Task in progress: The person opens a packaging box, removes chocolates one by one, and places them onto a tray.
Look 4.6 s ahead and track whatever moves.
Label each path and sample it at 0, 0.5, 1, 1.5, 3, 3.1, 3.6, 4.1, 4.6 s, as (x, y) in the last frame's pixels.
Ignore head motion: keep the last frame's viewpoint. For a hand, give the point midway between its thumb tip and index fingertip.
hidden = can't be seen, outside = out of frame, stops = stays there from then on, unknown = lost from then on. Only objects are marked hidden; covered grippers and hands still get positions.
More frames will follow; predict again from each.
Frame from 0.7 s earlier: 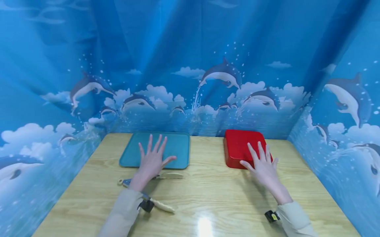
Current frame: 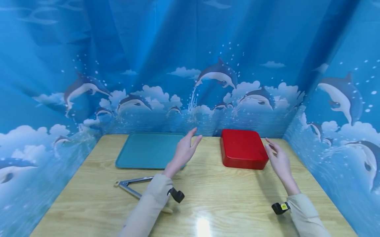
red square box with compartments: (244, 163) (244, 163) (244, 161) (240, 162) (211, 170) (210, 171) (208, 174) (208, 178) (208, 179)
red square lid: (243, 145) (243, 145) (244, 144) (241, 145) (211, 151) (210, 152) (207, 154) (208, 157) (208, 158)
left hand: (199, 132) (219, 141) (224, 146) (222, 148) (190, 156) (188, 156) (186, 160) (185, 161) (186, 158)
right hand: (266, 142) (269, 148) (266, 151) (263, 152) (234, 158) (232, 158) (230, 161) (231, 162) (226, 160)

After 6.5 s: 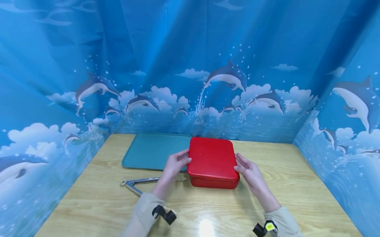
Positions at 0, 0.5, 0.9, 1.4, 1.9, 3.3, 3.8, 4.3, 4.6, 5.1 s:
red square lid: (213, 158) (213, 154) (212, 156) (213, 154) (214, 148) (213, 159) (210, 155) (212, 157) (212, 159) (215, 160)
left hand: (189, 154) (189, 150) (188, 152) (189, 149) (188, 143) (188, 148) (185, 144) (187, 145) (188, 150) (191, 151)
right hand: (236, 160) (236, 155) (235, 156) (235, 155) (237, 152) (238, 155) (237, 151) (236, 155) stops

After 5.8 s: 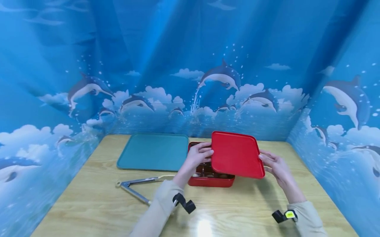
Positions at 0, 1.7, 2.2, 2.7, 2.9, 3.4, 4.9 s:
red square lid: (236, 155) (268, 172) (268, 174) stops
right hand: (258, 153) (288, 171) (288, 172) (286, 173) (286, 171) (269, 157) (228, 164)

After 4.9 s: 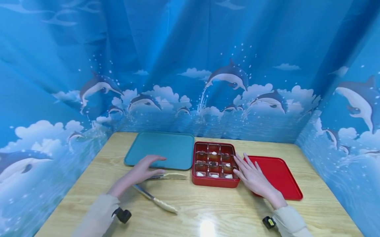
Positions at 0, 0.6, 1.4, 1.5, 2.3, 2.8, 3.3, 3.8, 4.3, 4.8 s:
metal tongs with cream tips: (150, 188) (150, 188) (151, 184) (151, 181) (158, 150) (171, 137) (179, 130) (192, 130) (199, 132) (201, 134)
left hand: (165, 166) (161, 189) (159, 185) (158, 182) (172, 150) (186, 140) (192, 135) (197, 138) (201, 137) (201, 141)

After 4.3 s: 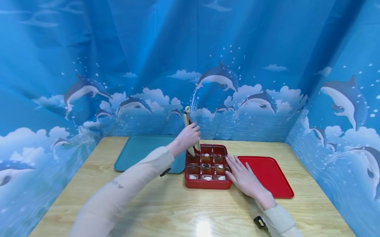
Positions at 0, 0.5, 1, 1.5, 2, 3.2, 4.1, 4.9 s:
metal tongs with cream tips: (191, 134) (193, 136) (190, 135) (179, 134) (171, 137) (153, 137) (115, 141) (113, 144)
dark heart-shaped chocolate: hidden hidden (196, 153) (194, 151) (192, 147) (183, 139) (145, 136) (143, 142)
left hand: (193, 139) (193, 143) (191, 142) (187, 142) (182, 143) (166, 136) (129, 137) (126, 141)

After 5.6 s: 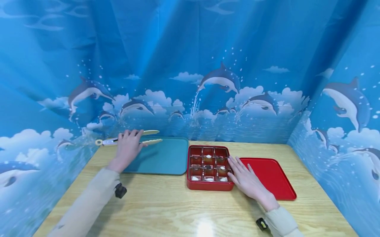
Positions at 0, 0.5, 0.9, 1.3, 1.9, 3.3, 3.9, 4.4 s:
metal tongs with cream tips: (130, 140) (149, 138) (165, 136) (181, 134) (199, 133) (203, 136) (191, 136) (185, 139)
left hand: (145, 138) (164, 138) (180, 138) (194, 139) (204, 139) (206, 144) (200, 143) (196, 144)

